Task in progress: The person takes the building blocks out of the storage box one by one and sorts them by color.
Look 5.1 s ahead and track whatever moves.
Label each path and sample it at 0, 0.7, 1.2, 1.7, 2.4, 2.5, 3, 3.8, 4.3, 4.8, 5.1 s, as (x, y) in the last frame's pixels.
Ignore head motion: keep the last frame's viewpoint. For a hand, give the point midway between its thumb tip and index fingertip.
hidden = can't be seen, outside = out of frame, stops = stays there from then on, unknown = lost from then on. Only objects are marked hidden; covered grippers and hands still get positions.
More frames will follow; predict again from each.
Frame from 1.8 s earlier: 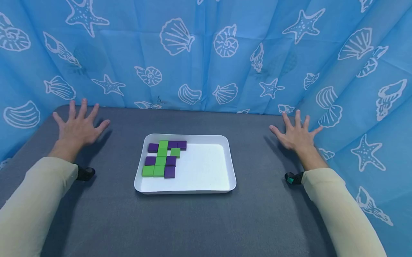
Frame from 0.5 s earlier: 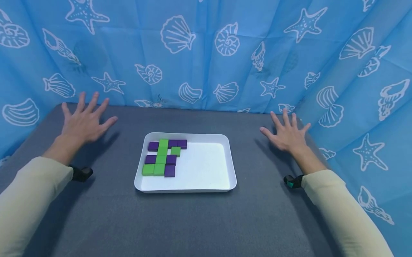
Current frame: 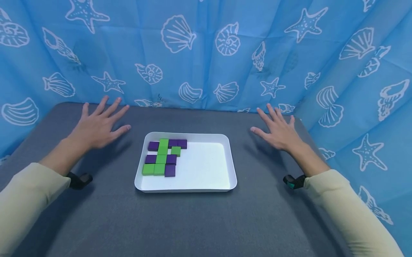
purple square block: (170, 171) (170, 171) (170, 171) (170, 171) (170, 171) (170, 171) (170, 171) (168, 170) (168, 171) (172, 161) (188, 146)
left hand: (133, 116) (151, 142) (152, 149) (152, 149) unknown
right hand: (259, 119) (227, 133) (206, 146) (187, 164) (178, 168) (178, 168) (176, 169) (172, 169) (172, 169) (177, 159) (193, 145)

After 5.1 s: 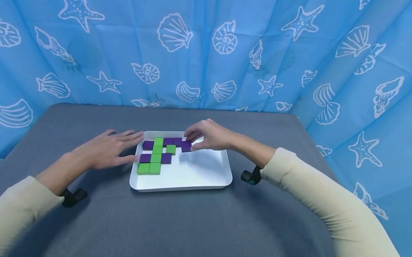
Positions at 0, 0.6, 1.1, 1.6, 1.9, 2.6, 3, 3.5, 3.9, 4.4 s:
purple square block: (186, 146) (213, 135) (231, 135) (235, 142) stops
right hand: (191, 145) (219, 133) (237, 134) (240, 139) (240, 139) (236, 131) (218, 126) (190, 137) (178, 151) (172, 157)

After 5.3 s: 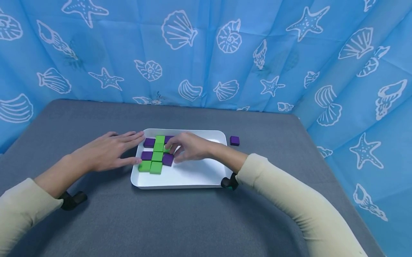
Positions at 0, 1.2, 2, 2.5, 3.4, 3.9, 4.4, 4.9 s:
purple square block: (168, 159) (167, 161) (188, 146) (215, 135) (247, 135) (247, 142) stops
right hand: (174, 156) (171, 160) (192, 145) (219, 135) (252, 135) (252, 142) stops

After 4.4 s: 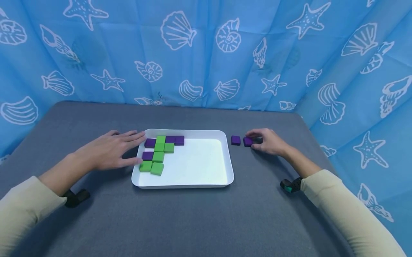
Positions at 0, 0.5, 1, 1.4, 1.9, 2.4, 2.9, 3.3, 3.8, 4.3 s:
right hand: (253, 141) (253, 142) (252, 141) (246, 132) (220, 126) (198, 138) (188, 143) (186, 141) stops

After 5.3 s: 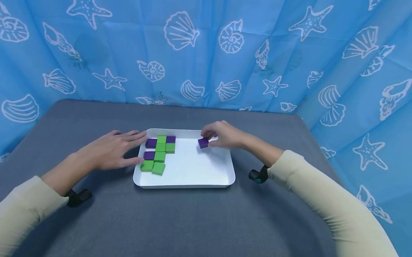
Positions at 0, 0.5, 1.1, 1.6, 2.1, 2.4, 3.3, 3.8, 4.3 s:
purple square block: (203, 143) (226, 136) (247, 138) (261, 142) stops
right hand: (208, 141) (231, 135) (253, 137) (267, 140) (269, 143) (268, 142) (249, 127) (214, 133) (193, 144)

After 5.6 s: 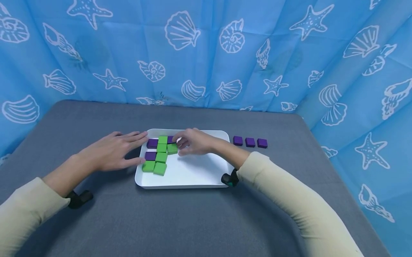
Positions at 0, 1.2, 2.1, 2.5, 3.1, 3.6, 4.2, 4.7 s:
green square block: (173, 148) (171, 150) (186, 149) (204, 144) (228, 145) (242, 154) (243, 165) (243, 165)
right hand: (179, 149) (176, 148) (193, 146) (211, 142) (235, 145) (250, 155) (250, 165) (249, 163)

